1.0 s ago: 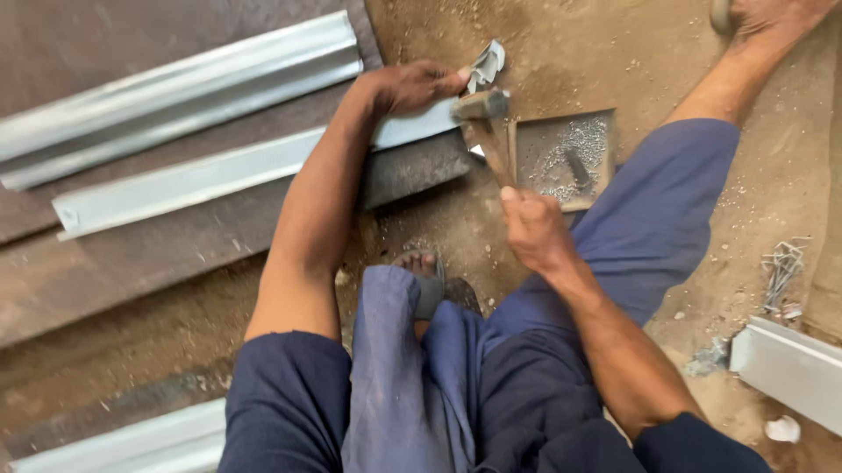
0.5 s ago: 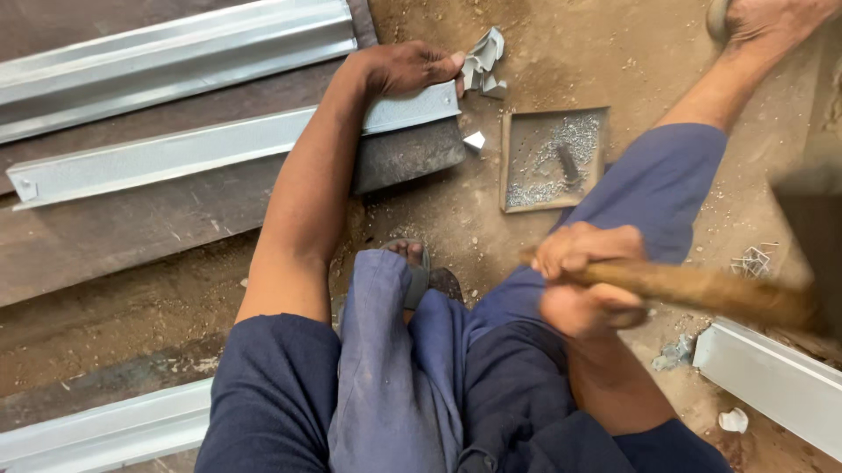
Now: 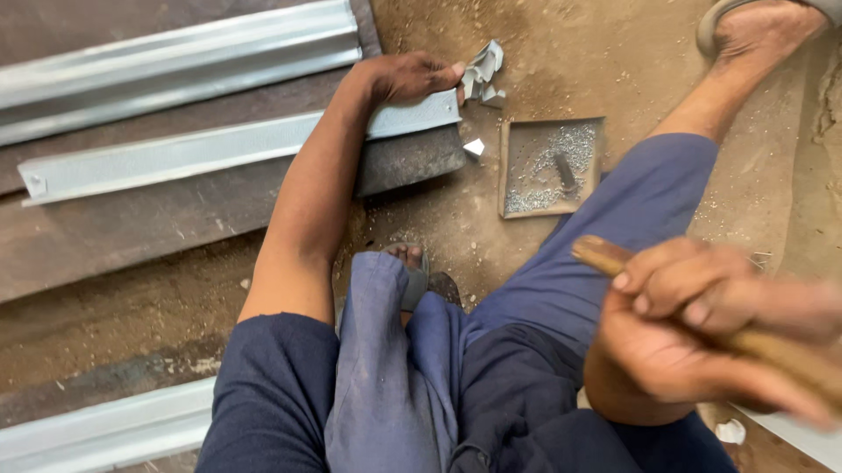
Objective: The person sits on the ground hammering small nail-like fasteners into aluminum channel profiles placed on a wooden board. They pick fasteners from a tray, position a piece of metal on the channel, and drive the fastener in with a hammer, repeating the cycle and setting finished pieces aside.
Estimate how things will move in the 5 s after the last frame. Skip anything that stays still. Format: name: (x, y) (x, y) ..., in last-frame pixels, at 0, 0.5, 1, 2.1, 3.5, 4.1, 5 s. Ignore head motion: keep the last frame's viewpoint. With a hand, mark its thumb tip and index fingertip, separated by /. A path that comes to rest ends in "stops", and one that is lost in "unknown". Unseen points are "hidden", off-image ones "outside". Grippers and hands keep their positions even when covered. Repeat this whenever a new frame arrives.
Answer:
wooden-handled hammer: (776, 349) (643, 155) (503, 182) (488, 246) (474, 258) stops
long aluminum angle channel: (243, 146) (240, 140) (245, 145) (300, 216) (314, 216) (306, 217) (299, 216)
left hand: (472, 70)/(466, 93) (464, 67)/(453, 72) (468, 75)/(461, 84) (413, 168)/(456, 145) (435, 178)/(457, 156) stops
right hand: (725, 339)/(656, 269) (598, 221)/(560, 239) (491, 202)/(487, 219) (471, 258)/(480, 269) (489, 218)/(490, 209) (527, 173)/(523, 174) (516, 168)/(512, 184)

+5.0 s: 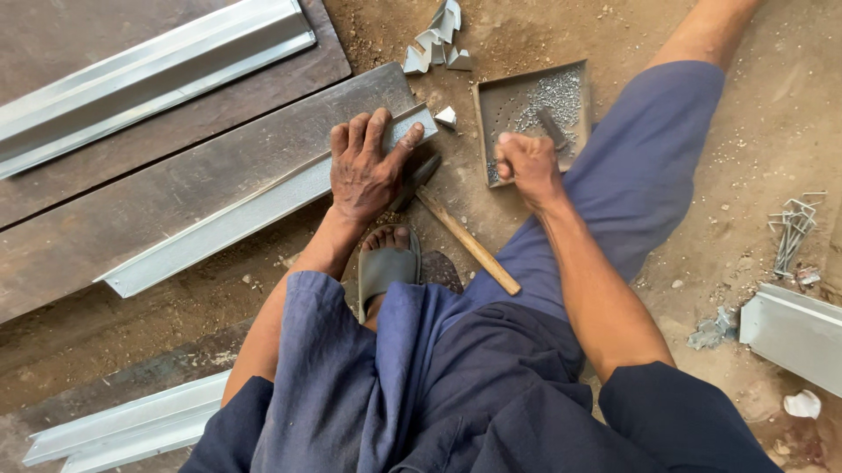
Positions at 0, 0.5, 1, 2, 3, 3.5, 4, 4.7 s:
wooden-handled hammer: (453, 227) (453, 227) (453, 227) (453, 227) (475, 191) (481, 177) (473, 169) (666, 268)
long aluminum angle channel: (270, 205) (280, 221) (280, 221) (264, 211) stops
small metal fastener: hidden (434, 129) (417, 129) (424, 114) hidden hidden hidden hidden
left hand: (405, 150)/(419, 126) (411, 179)/(432, 155) (414, 185)/(435, 161) (419, 167)/(418, 93) (419, 151)/(428, 101) (423, 151)/(432, 88) (420, 151)/(431, 95) (424, 151)/(429, 98)
right hand: (496, 131)/(493, 148) (439, 126)/(441, 119) (415, 126)/(413, 118) (409, 114)/(420, 83) (494, 217)/(498, 234) (493, 198)/(494, 218) (488, 208)/(487, 220) (550, 243)/(525, 235)

